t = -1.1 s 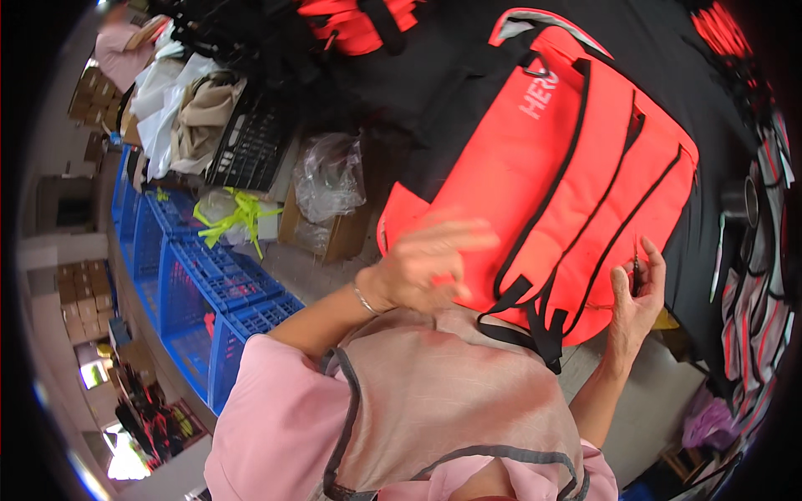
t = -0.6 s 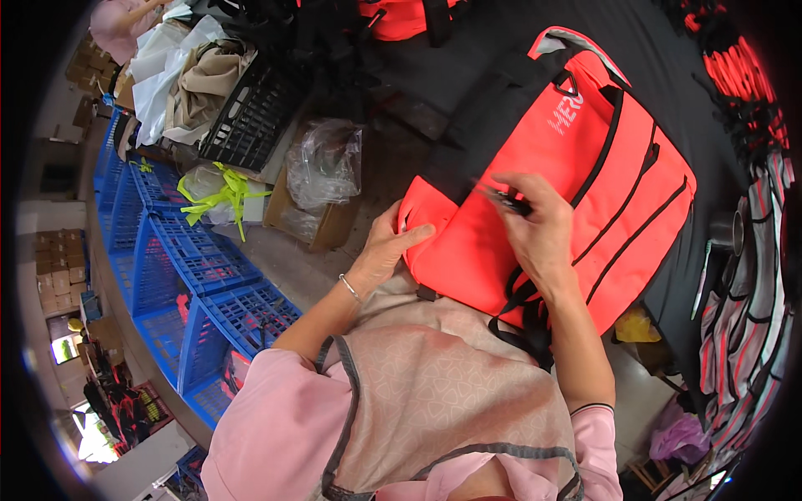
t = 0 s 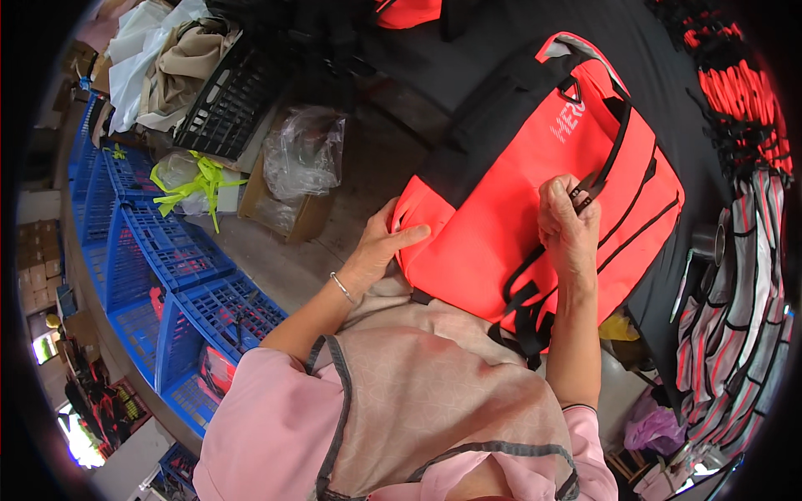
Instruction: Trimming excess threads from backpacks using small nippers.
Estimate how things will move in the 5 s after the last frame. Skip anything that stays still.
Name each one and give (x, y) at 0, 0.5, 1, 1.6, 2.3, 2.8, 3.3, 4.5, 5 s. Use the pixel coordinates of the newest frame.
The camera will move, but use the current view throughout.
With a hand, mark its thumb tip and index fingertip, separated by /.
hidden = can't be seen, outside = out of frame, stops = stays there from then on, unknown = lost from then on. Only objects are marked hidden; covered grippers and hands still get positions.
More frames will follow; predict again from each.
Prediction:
neon red and black HERO backpack: (541, 200) (542, 191) (541, 193) (547, 190) (555, 188) (555, 192) (552, 194) (533, 196) (524, 186)
small thread nippers with orange cord: (579, 198) (528, 209) (539, 211) (537, 213) (537, 205) (534, 210) (541, 207) (698, 203) (694, 209)
left hand: (426, 228)/(425, 201) (445, 224)/(436, 198) (428, 209)/(402, 167) (429, 212)/(405, 175) (478, 105)/(477, 89) (455, 198)/(417, 135) (460, 199)/(438, 155) (402, 180)/(408, 144) (396, 174)/(394, 138)
right hand: (549, 185)/(550, 198) (508, 198)/(517, 205) (519, 202)/(527, 213) (519, 202)/(527, 211) (516, 191)/(516, 211) (514, 195)/(514, 213) (518, 193)/(524, 212) (690, 204)/(697, 207) (664, 291)/(668, 291)

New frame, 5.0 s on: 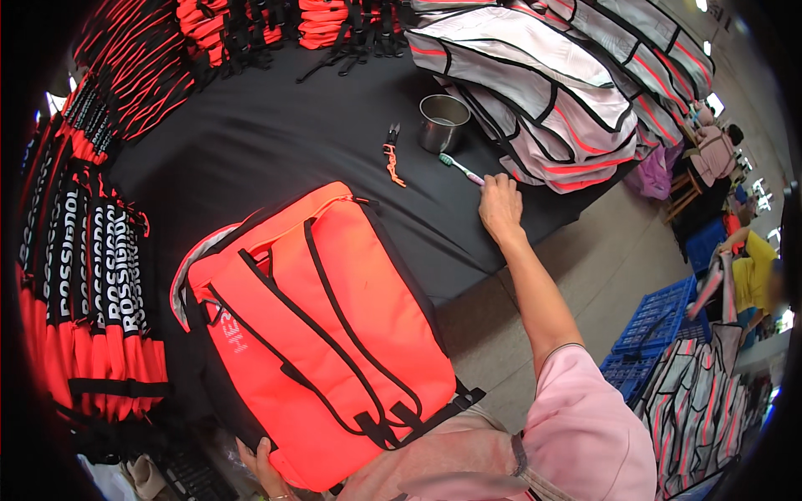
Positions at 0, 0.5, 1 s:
white and green toothbrush: (474, 177) (479, 119) (459, 116)
left hand: (264, 441)/(243, 423) (282, 470)/(239, 461) (295, 473)/(263, 458)
right hand: (485, 191)/(487, 184) (498, 136)/(498, 127) (460, 103)/(465, 102)

